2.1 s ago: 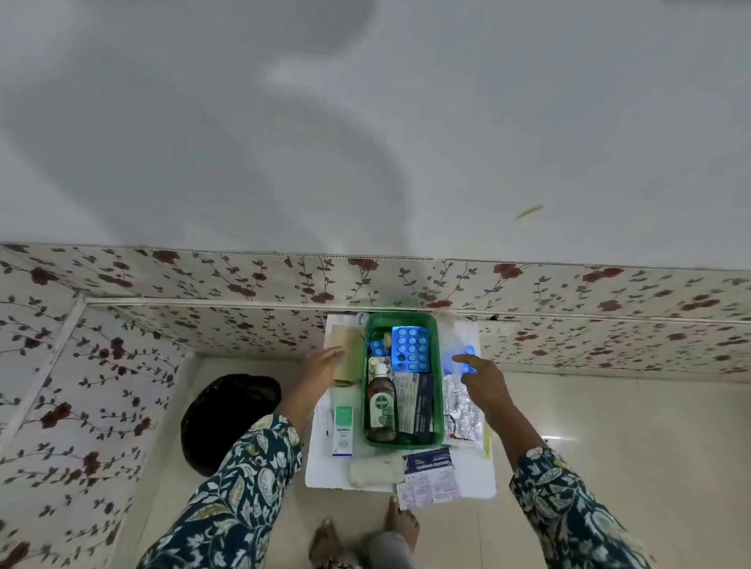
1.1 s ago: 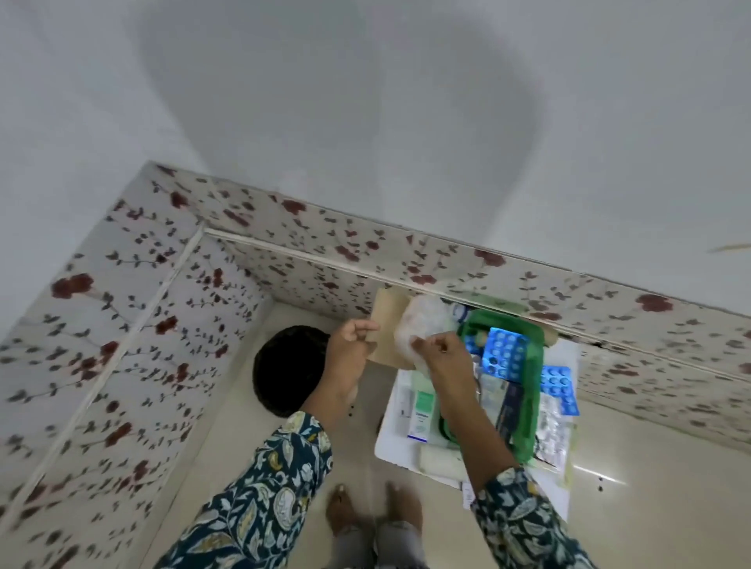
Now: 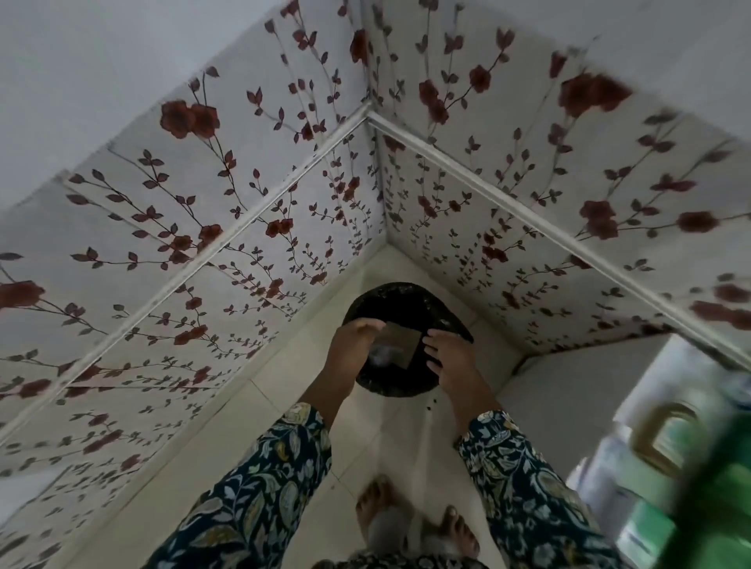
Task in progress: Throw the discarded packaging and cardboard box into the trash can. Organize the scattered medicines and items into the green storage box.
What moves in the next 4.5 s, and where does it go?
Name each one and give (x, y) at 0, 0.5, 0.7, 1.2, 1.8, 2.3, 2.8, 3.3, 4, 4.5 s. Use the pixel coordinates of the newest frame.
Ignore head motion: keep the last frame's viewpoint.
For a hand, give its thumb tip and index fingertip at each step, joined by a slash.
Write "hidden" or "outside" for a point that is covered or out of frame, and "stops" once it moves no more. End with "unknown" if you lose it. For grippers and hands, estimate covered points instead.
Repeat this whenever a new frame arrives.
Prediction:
green and white medicine carton: (645, 536) (645, 536) (645, 536) (647, 526) (568, 456) outside outside stops
white ointment tube: (615, 507) (615, 507) (615, 507) (617, 479) (618, 449) outside stops
left hand: (375, 328)/(387, 326) (542, 428)/(544, 431) (647, 545)/(645, 550) outside/(638, 535) (607, 493)/(566, 448) outside outside outside outside outside
right hand: (432, 338)/(425, 336) (704, 524)/(704, 520) outside outside (640, 508)/(642, 495) outside outside outside outside outside

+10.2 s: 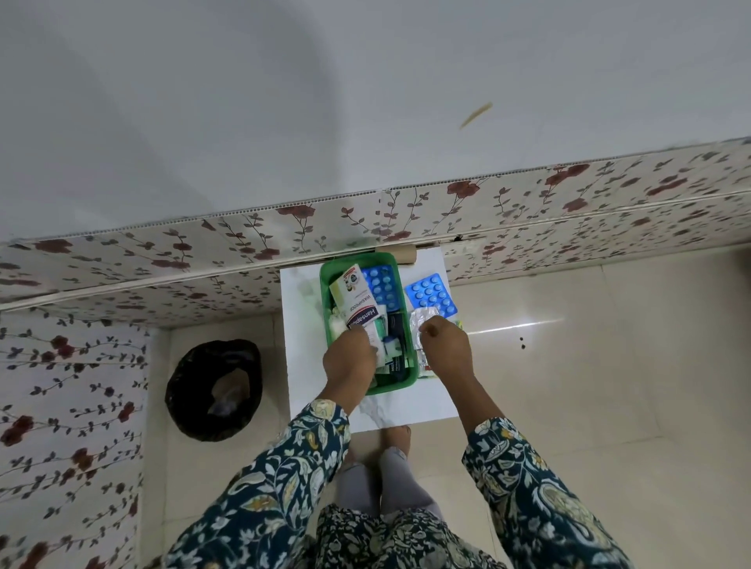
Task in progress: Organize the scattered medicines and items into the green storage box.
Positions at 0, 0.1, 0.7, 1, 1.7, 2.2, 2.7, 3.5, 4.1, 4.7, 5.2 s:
Hansaplast plaster packet: (356, 299) (356, 299) (356, 299) (356, 299) (356, 299) (356, 292) (336, 283) hidden hidden hidden hidden
small amber antiseptic bottle: (377, 352) (374, 351) (356, 348) (356, 348) hidden hidden hidden hidden hidden hidden hidden
silver foil pill strip: (420, 327) (420, 327) (445, 346) (444, 347) (373, 351) (365, 362) stops
cotton swab packet with yellow edge: (449, 347) (449, 347) (457, 341) (456, 343) (441, 360) (412, 311) (362, 288) stops
blue blister pack: (431, 296) (431, 296) (431, 296) (431, 296) (431, 296) (431, 296) (431, 296) (434, 298) (444, 294) (380, 334) (376, 341)
brown bandage roll: (398, 253) (398, 253) (398, 253) (398, 253) (398, 253) (398, 253) (398, 253) (385, 252) (385, 253) (347, 318) (345, 337)
left hand: (369, 344)/(360, 334) (383, 323)/(378, 313) (429, 326)/(431, 307) (433, 323)/(432, 309) (373, 332)/(369, 315) (342, 294)/(347, 290) (351, 317)/(362, 280) (412, 253)/(404, 238) (407, 255)/(407, 244) (358, 325)/(345, 317) (339, 328)/(324, 324)
right hand: (432, 335)/(424, 332) (452, 336)/(445, 337) (427, 368)/(462, 352) (436, 376)/(463, 351) (464, 383)/(464, 377) (444, 334)/(446, 327) (387, 321)/(379, 303) (439, 304)/(451, 300) (449, 304)/(453, 301) (406, 345)/(409, 327) (391, 354)/(388, 329)

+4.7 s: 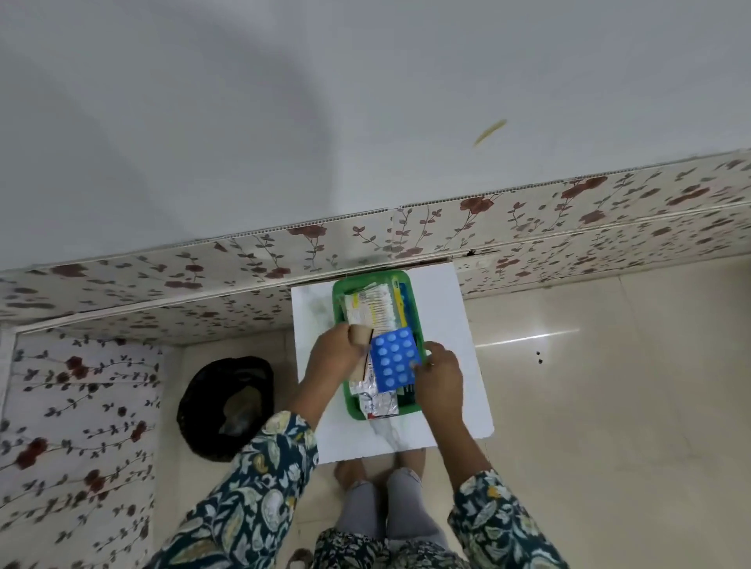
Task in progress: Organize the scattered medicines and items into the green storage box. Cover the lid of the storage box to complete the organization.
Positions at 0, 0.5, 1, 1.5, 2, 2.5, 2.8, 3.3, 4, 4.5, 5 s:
brown bandage roll: (359, 338) (357, 357) (359, 356) (362, 343) (411, 369) (411, 369) (411, 369) hidden hidden hidden hidden
green storage box: (380, 344) (380, 344) (380, 344) (380, 344) (380, 344) (373, 347) (340, 370) (356, 345) (379, 348) stops
green lid with yellow label: hidden hidden hidden hidden hidden (419, 357) (396, 345) (389, 332) (376, 340) stops
left hand: (372, 346)/(358, 337) (352, 349)/(337, 344) (342, 364)/(351, 361) (373, 352)/(350, 341) (390, 352)/(372, 340) (333, 357)/(331, 368) (298, 381)/(299, 389) (343, 345)/(357, 349) (355, 378)/(349, 373) (356, 399)/(349, 389) (358, 346)/(337, 299)
right hand: (421, 366)/(423, 347) (406, 375)/(402, 349) (428, 371)/(423, 371) (430, 352)/(422, 352) (441, 357)/(433, 352) (422, 361)/(430, 363) (428, 362)/(430, 363) (361, 388)/(367, 373) (414, 381)/(422, 371) (406, 391)/(420, 397) (394, 333)/(409, 295)

